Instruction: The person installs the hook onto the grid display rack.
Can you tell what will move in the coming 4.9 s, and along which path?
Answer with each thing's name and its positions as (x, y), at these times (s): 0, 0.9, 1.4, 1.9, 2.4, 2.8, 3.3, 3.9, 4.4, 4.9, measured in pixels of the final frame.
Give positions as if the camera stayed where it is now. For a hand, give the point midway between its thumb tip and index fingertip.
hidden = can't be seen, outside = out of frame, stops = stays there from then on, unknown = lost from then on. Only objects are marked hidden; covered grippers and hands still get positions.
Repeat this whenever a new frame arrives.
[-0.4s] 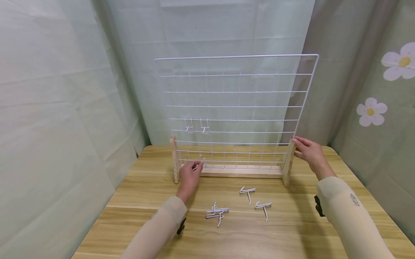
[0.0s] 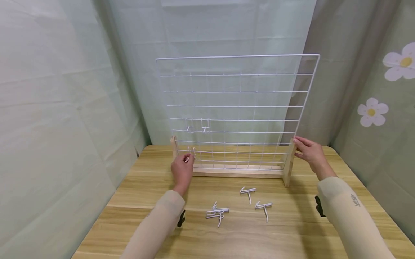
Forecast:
white metal hook: (190, 155) (189, 145) (192, 147) stops
left hand: (185, 155) (184, 148) (186, 150) (189, 157) (195, 165) (200, 172) (206, 186) (208, 202) stops

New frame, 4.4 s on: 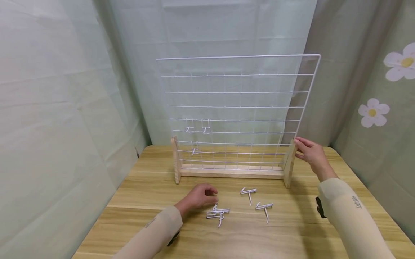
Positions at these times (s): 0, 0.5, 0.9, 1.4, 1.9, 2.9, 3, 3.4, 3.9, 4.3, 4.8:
white metal hook: (220, 212) (221, 211) (221, 198) (220, 195) (219, 191) stops
left hand: (210, 198) (209, 201) (209, 190) (208, 189) (207, 186) (209, 189) (209, 190) (211, 193) stops

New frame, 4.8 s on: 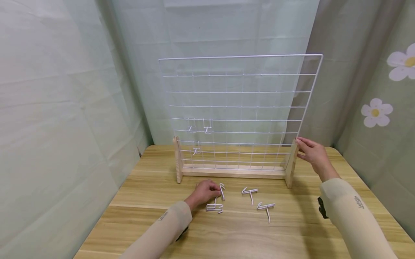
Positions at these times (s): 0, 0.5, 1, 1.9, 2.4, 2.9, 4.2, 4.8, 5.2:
white metal hook: (222, 191) (221, 188) (221, 185) (217, 176) (214, 172) (211, 168) (208, 146) (209, 149) (210, 150)
left hand: (213, 194) (213, 191) (214, 187) (209, 179) (207, 175) (205, 169) (201, 149) (203, 151) (204, 156)

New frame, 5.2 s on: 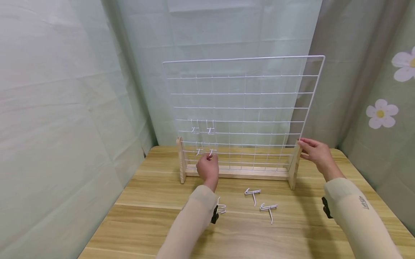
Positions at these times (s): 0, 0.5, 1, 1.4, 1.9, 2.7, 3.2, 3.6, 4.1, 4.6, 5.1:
left hand: (207, 156) (206, 161) (197, 164) (184, 164) (169, 147) (173, 135) stops
right hand: (292, 141) (293, 140) (293, 140) (291, 140) (292, 141) (294, 139) (295, 140) (299, 148) (286, 167) (271, 187) (269, 206)

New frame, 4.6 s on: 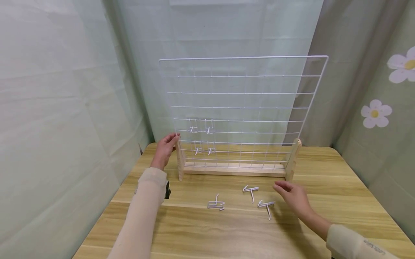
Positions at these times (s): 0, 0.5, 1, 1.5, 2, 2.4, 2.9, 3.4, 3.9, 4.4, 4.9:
white metal hook: (267, 205) (265, 206) (264, 205) (266, 204) (266, 203) (266, 203) (265, 197) (268, 187) (265, 180) (270, 168) (277, 151)
right hand: (268, 185) (266, 204) (261, 203) (262, 202) (260, 206) (260, 206) (261, 199) (262, 187) (259, 182) (264, 171) (271, 153)

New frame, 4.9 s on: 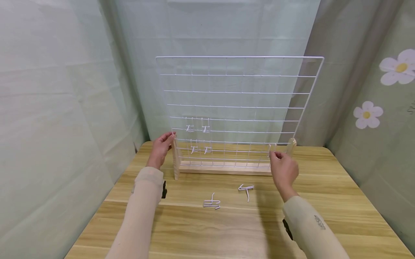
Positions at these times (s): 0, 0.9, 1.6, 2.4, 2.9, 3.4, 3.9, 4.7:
white metal hook: (273, 150) (281, 123) (279, 129) stops
right hand: (266, 153) (275, 125) (270, 141) (262, 157) (259, 162) (257, 168) (249, 178) (243, 191)

